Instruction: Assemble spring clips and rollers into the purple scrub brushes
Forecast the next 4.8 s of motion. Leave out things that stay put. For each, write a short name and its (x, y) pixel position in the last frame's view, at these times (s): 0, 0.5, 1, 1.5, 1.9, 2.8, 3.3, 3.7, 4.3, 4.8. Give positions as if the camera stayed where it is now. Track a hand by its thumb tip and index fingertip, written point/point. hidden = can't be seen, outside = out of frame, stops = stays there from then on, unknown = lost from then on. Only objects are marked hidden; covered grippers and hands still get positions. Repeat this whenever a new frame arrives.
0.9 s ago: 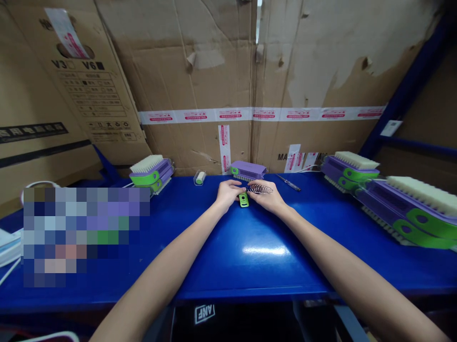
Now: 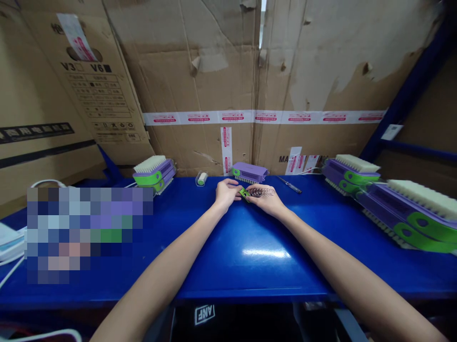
metal coil spring: (261, 192) (262, 190) (267, 189) (271, 186) (275, 185) (269, 186) (263, 193) (263, 190) (259, 191) (261, 194)
left hand: (242, 186)/(239, 184) (249, 194)/(245, 190) (247, 192)/(243, 187) (251, 188)/(252, 185) (253, 187)/(250, 187) (247, 188)/(246, 179) (247, 191)/(248, 182) (247, 192)/(251, 181) (246, 191)/(249, 182) (245, 188)/(249, 181)
right hand: (245, 197)/(245, 192) (247, 194)/(247, 188) (246, 193)/(247, 187) (249, 188)/(251, 182) (251, 187)/(251, 181) (248, 189)/(250, 184) (250, 194)/(245, 187) (249, 193)/(248, 187) (250, 193)/(246, 183) (250, 191)/(247, 187)

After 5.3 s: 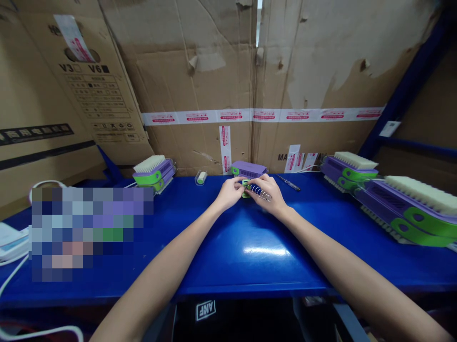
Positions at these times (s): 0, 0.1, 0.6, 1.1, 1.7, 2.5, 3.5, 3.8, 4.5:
metal coil spring: (259, 192) (256, 190) (257, 191) (259, 183) (257, 186) (251, 184) (246, 183) (253, 184) (248, 180)
left hand: (245, 189)/(249, 180) (244, 189)/(248, 181) (244, 189)/(248, 181) (245, 189)/(249, 180) (248, 191)/(251, 180) (247, 193)/(252, 182) (246, 191)/(248, 180) (247, 194)/(253, 184) (245, 199)/(253, 184)

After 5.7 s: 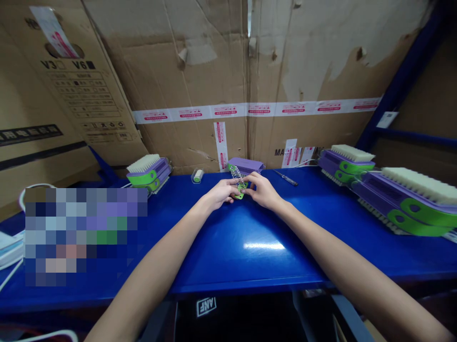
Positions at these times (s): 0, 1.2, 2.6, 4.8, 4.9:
metal coil spring: (236, 176) (247, 185) (248, 184) (243, 173) (244, 172)
left hand: (240, 195)/(247, 182) (240, 195)/(243, 178) (242, 195)/(241, 194) (240, 195)/(236, 195) (240, 194)/(236, 195)

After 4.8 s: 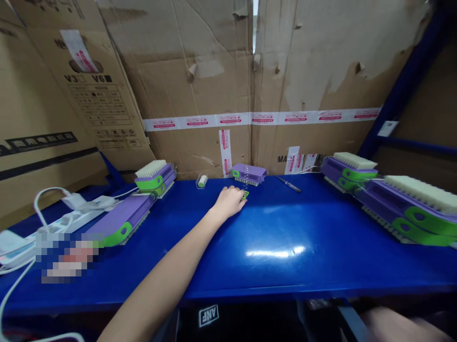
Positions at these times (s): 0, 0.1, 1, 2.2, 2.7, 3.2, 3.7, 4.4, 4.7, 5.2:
green plastic clip: (246, 195) (246, 194) (247, 194) (262, 183) (271, 180) (271, 178) (261, 181) (230, 192) (231, 197) (233, 195)
metal coil spring: (247, 179) (249, 178) (250, 178) (254, 176) (260, 167) hidden hidden hidden hidden hidden
left hand: (245, 200)/(241, 201) (245, 200)/(241, 200) (245, 199)/(242, 198) (254, 192)/(249, 190) (247, 198)/(246, 189) (244, 189)/(236, 183) (239, 177)/(237, 183) (235, 177)/(224, 179) (236, 186)/(227, 181) (237, 184)/(231, 176)

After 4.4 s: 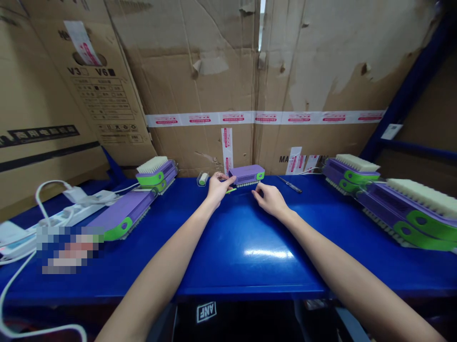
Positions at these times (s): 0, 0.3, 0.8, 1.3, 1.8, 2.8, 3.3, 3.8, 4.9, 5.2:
green plastic clip: (231, 190) (231, 196) (233, 194) (224, 200) (205, 201) (223, 191) (219, 187) (224, 190) hidden hidden
purple scrub brush body: (246, 176) (248, 175) (250, 175) (255, 185) (254, 186) (254, 185) (252, 185) (247, 189) stops
left hand: (236, 176)/(226, 177) (237, 184)/(228, 179) (238, 183)/(232, 175) (241, 190)/(236, 184) (230, 190)/(225, 198) (228, 190)/(227, 178) (222, 180)/(220, 175) (227, 182)/(225, 178) (231, 185)/(227, 184) (234, 185)/(229, 185)
right hand: (254, 191)/(256, 196) (251, 192)/(258, 201) (250, 192)/(257, 207) (257, 185)/(264, 195) (271, 177)/(274, 172) (267, 181)/(268, 172) (266, 183)/(266, 171) (261, 186)/(260, 173) stops

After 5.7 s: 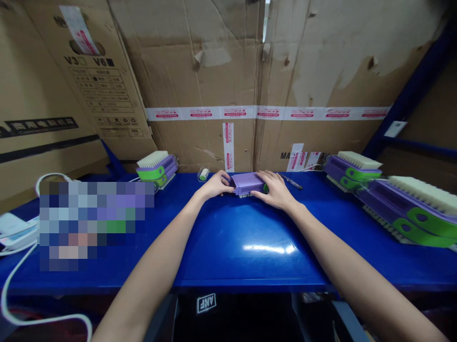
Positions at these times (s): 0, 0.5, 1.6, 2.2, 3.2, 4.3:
small green roller with white bristles: (204, 174) (204, 174) (211, 180) (203, 178) hidden (227, 178)
left hand: (237, 191)/(230, 180) (241, 191)/(240, 179) (218, 182)/(208, 174) (207, 166)/(209, 169) (206, 162)/(203, 163) (242, 182)/(232, 179)
right hand: (251, 192)/(253, 174) (251, 196)/(254, 173) (252, 196)/(255, 173) (253, 195)/(255, 173) (255, 187)/(259, 169) (259, 184)/(259, 172)

